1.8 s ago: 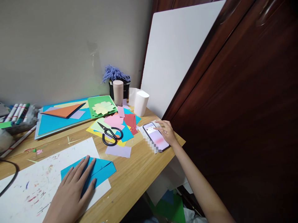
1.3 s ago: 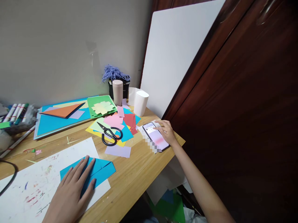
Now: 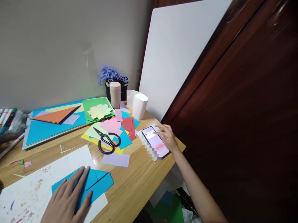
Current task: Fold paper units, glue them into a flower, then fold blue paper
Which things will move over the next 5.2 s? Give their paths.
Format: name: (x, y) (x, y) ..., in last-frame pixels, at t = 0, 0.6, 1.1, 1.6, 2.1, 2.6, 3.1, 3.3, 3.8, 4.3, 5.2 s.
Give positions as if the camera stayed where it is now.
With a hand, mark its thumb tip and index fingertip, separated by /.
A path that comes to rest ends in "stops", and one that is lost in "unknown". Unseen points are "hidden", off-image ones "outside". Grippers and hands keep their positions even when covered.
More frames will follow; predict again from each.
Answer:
left hand: (89, 195)/(88, 170) (89, 195)/(89, 170) (89, 195)/(89, 170) (89, 195)/(89, 170) (90, 195)/(89, 170) (90, 195)/(90, 170) (90, 195)/(89, 170) (90, 195)/(89, 170) (90, 194)/(89, 170) (90, 195)/(89, 170) (74, 198)/(78, 176)
right hand: (161, 132)/(153, 132) (160, 132)/(152, 133) (160, 132)/(152, 132) (160, 132)/(153, 132) (160, 132)/(152, 133) (160, 132)/(152, 133) (163, 131)/(155, 135) (163, 130)/(155, 132) (158, 134)/(151, 137) (161, 132)/(153, 135) (102, 163)/(94, 165)

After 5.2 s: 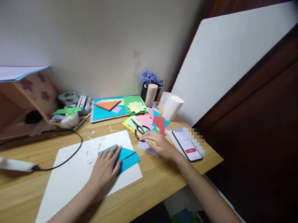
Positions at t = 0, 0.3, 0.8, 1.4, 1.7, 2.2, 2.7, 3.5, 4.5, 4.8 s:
left hand: (120, 161)/(122, 148) (117, 160)/(122, 148) (110, 157)/(113, 156) (109, 154)/(104, 154) (109, 162)/(114, 153) (112, 159)/(116, 156) (113, 160)/(117, 156) (110, 167)/(119, 156) (109, 173)/(118, 158) (114, 173)/(115, 163)
right hand: (146, 141)/(139, 141) (123, 150)/(118, 150) (120, 154)/(113, 148) (121, 155)/(116, 150) (121, 155)/(117, 150) (121, 155)/(115, 151) (121, 155)/(113, 149) (121, 154)/(113, 149) stops

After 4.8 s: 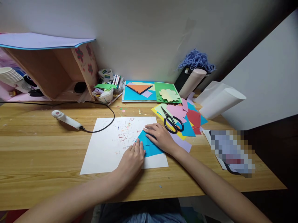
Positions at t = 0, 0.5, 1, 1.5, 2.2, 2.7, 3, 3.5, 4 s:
folded blue paper: (147, 146) (146, 147) (145, 146) (147, 140) (143, 135) stops
left hand: (142, 151)/(142, 143) (140, 141)/(137, 143) (142, 144)/(138, 135) (141, 139)/(143, 138) (139, 144)/(139, 147) (139, 139)/(136, 143) (139, 139)/(135, 143) (139, 138)/(135, 142) (139, 138)/(133, 141)
right hand: (147, 136)/(143, 130) (146, 141)/(143, 130) (148, 151)/(144, 127) (154, 134)/(152, 135) (153, 142)/(149, 144) (147, 135)/(152, 138) (148, 139)/(154, 138) (150, 136)/(155, 137) (150, 136)/(155, 138)

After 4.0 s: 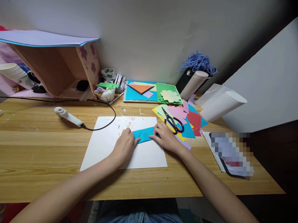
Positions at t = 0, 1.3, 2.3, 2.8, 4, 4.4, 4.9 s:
folded blue paper: (142, 135) (143, 135) (143, 135) (144, 135) (145, 142) (144, 140) (145, 142)
left hand: (139, 137)/(133, 140) (141, 142)/(148, 132) (138, 143)/(148, 132) (137, 143)/(148, 132) (144, 135)/(142, 140) (144, 135)/(145, 132) (145, 139)/(147, 138)
right hand: (150, 136)/(155, 138) (149, 143)/(144, 145) (158, 141)/(155, 143) (164, 138)/(159, 141) (150, 137)/(148, 134) (153, 136)/(148, 129) (152, 138)/(148, 138)

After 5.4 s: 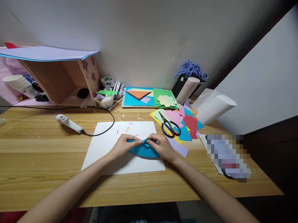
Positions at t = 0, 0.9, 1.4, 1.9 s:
folded blue paper: (143, 149) (142, 150) (141, 150) (138, 154)
right hand: (147, 140)/(146, 144) (144, 142)/(146, 145) (144, 144)/(145, 146) (142, 146)/(145, 148)

